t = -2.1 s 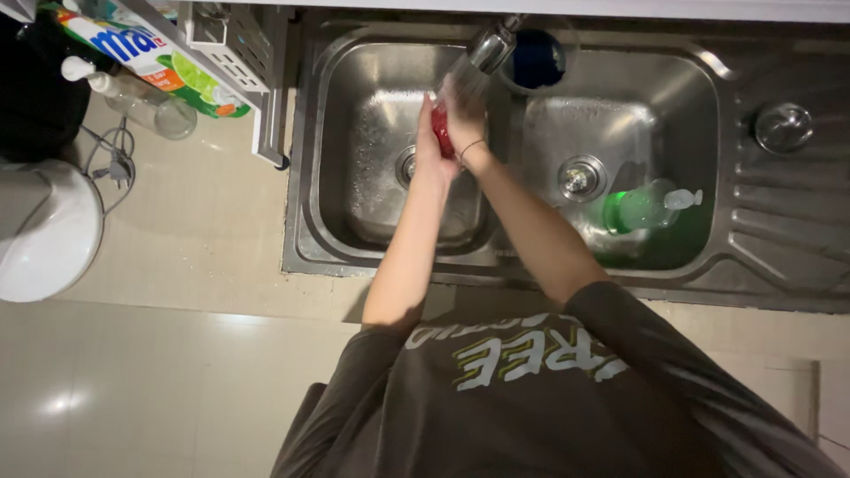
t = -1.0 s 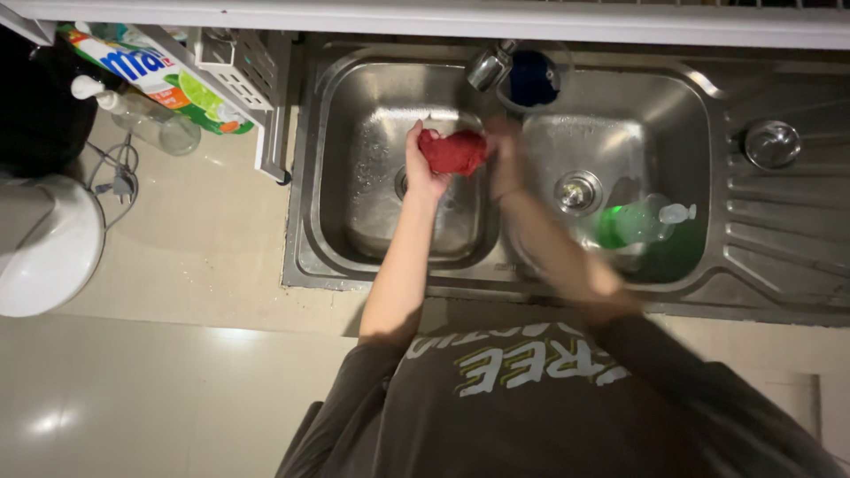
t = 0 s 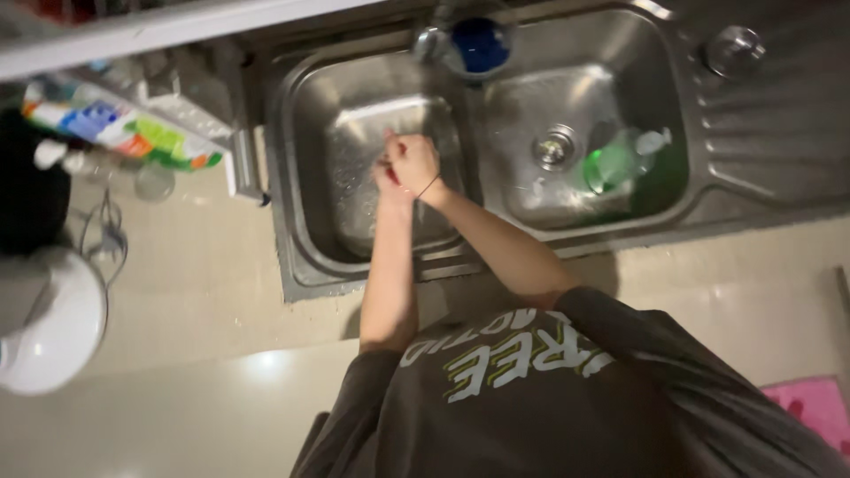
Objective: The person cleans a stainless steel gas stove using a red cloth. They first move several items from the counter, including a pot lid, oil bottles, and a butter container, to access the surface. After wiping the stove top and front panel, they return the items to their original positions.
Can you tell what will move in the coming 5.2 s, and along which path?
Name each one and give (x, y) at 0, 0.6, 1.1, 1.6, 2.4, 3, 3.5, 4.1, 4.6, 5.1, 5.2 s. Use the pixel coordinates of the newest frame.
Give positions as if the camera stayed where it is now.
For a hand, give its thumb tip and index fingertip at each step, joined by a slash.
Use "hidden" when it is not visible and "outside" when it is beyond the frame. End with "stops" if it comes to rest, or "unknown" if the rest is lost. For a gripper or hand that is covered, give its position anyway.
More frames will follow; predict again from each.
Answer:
red cloth: (389, 165) (424, 211) (798, 272) outside outside outside outside outside outside outside outside
left hand: (384, 150)/(396, 144) (411, 188)/(426, 191) (786, 302)/(834, 259) outside outside outside outside outside outside outside outside
right hand: (389, 133)/(392, 155) (424, 210)/(424, 186) (799, 274)/(791, 252) outside outside outside outside outside outside outside outside

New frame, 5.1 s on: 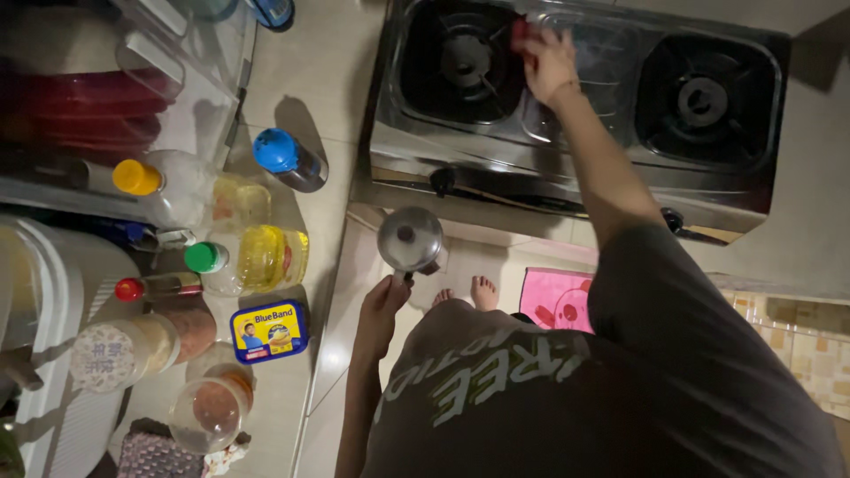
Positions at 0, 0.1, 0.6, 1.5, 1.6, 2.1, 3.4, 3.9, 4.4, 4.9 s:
red cloth: (522, 37) (522, 58) (430, 137) (461, 154) (486, 166) (591, 228) (785, 231) stops
small steel pot with lid: (412, 240) (411, 243) (404, 254) (399, 209) (419, 173) (695, 158) outside outside outside outside
left hand: (399, 281)/(410, 284) (398, 282)/(409, 289) (399, 298)/(405, 305) (395, 251)/(402, 254) (413, 212)/(417, 221) (607, 188)/(586, 204) (829, 152)/(831, 147) (797, 171)/(801, 156) (779, 159)/(783, 148) (777, 132)/(779, 123)
right hand: (531, 60)/(515, 44) (533, 83)/(517, 69) (435, 166)/(420, 142) (458, 149)/(448, 127) (494, 158)/(493, 135) (624, 209)/(607, 197) (838, 146)/(835, 139) (843, 161)/(836, 159) (828, 158)/(826, 156) (830, 164)/(830, 159)

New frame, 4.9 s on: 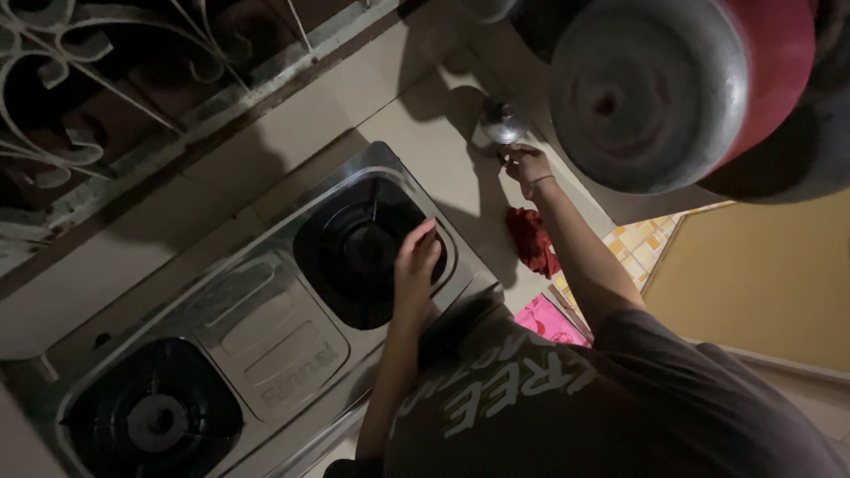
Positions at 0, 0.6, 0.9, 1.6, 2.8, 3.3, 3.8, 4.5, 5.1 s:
small steel pot with lid: (501, 122) (518, 116) (506, 117) hidden hidden hidden hidden (508, 127) (508, 127)
oil bottle with green cap: outside outside outside outside outside outside outside (368, 57) (379, 72)
oil bottle with yellow cap: outside outside outside outside hidden hidden (443, 163) (422, 115) (413, 115)
left hand: (435, 245)/(432, 225) (431, 264)/(428, 243) (430, 318)/(424, 293) outside outside outside outside (382, 57)/(335, 25) (390, 97)/(357, 55)
right hand: (512, 151)/(508, 148) (518, 138)/(516, 136) (519, 131)/(516, 130) outside/(299, 465) unknown

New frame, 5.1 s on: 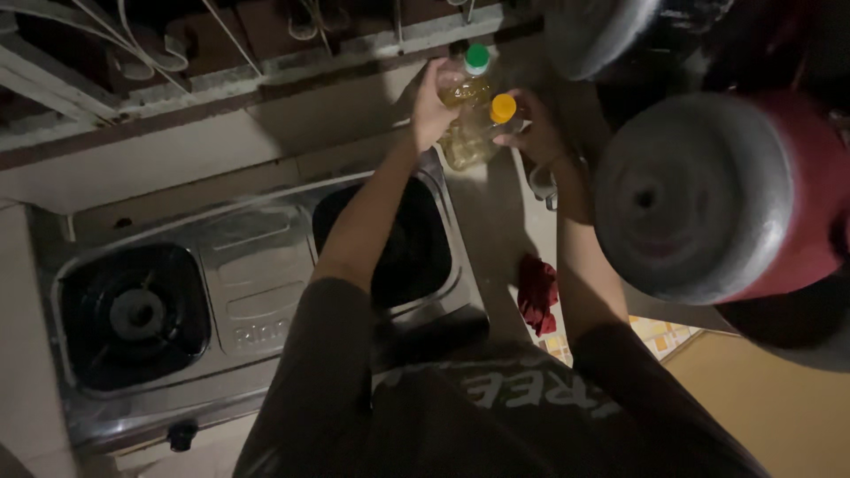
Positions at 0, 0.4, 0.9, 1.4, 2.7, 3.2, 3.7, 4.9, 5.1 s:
Blue Band butter tub: outside outside outside outside outside outside outside outside (328, 432)
left hand: (465, 109)/(451, 60) (462, 119)/(451, 75) (445, 135)/(431, 100) (385, 242)/(376, 213) outside outside outside outside outside
right hand: (495, 143)/(509, 95) (489, 152)/(517, 104) (476, 154)/(492, 127) (485, 171)/(503, 153) outside outside outside outside (363, 440)/(366, 435)

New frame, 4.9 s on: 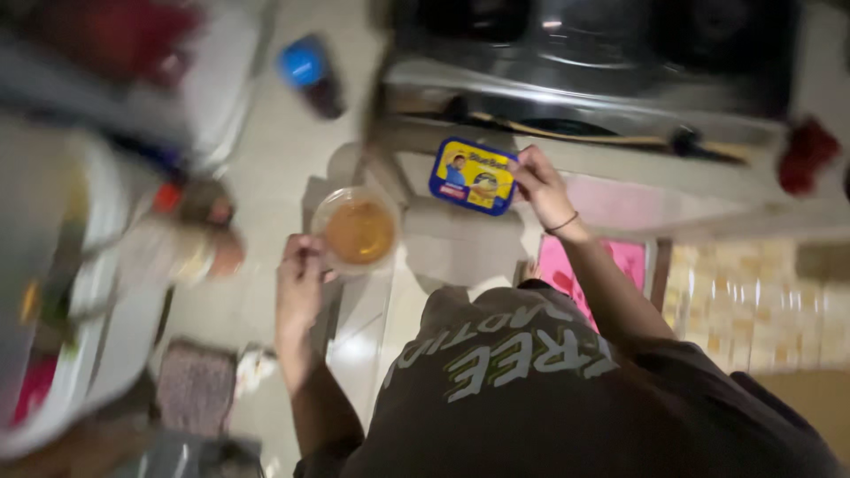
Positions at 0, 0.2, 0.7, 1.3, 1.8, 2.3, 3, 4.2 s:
Blue Band butter tub: (474, 177) (607, 146) (828, 115) (820, 116) (812, 116) (800, 117) outside outside
clear plastic cup with orange contents: (356, 230) (500, 151) (834, 30) outside outside outside outside hidden
left hand: (313, 246)/(319, 243) (454, 160)/(456, 157) (783, 29)/(775, 34) (846, 30)/(826, 34) (839, 19)/(829, 20) outside (823, 15)/(840, 27) outside
right hand: (513, 165)/(518, 169) (659, 148)/(661, 147) outside outside (843, 126)/(840, 137) (837, 128)/(830, 139) outside outside

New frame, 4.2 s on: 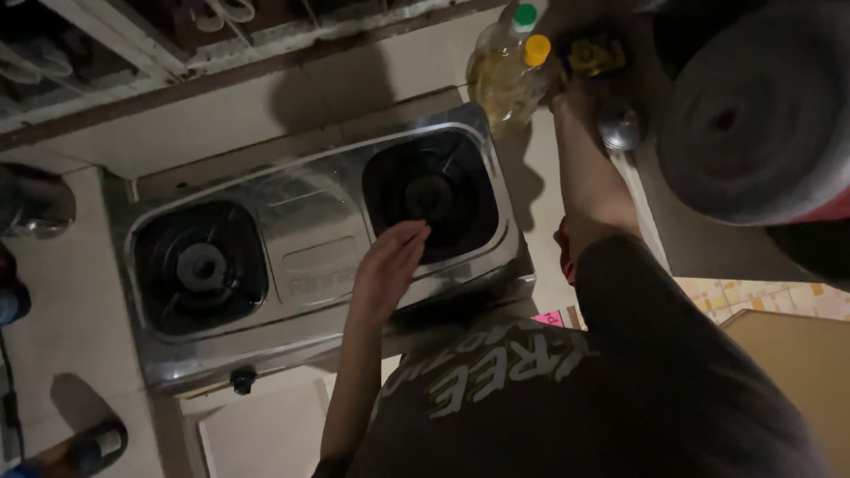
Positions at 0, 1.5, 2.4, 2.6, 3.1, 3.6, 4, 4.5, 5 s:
dark sauce bottle with blue cap: (77, 451) (77, 451) (90, 411) outside outside outside outside outside outside
left hand: (392, 237)/(412, 224) outside outside outside outside outside outside outside outside
right hand: (580, 57)/(583, 60) (355, 357)/(349, 343) (93, 433)/(100, 383) outside/(128, 447) outside outside outside outside outside

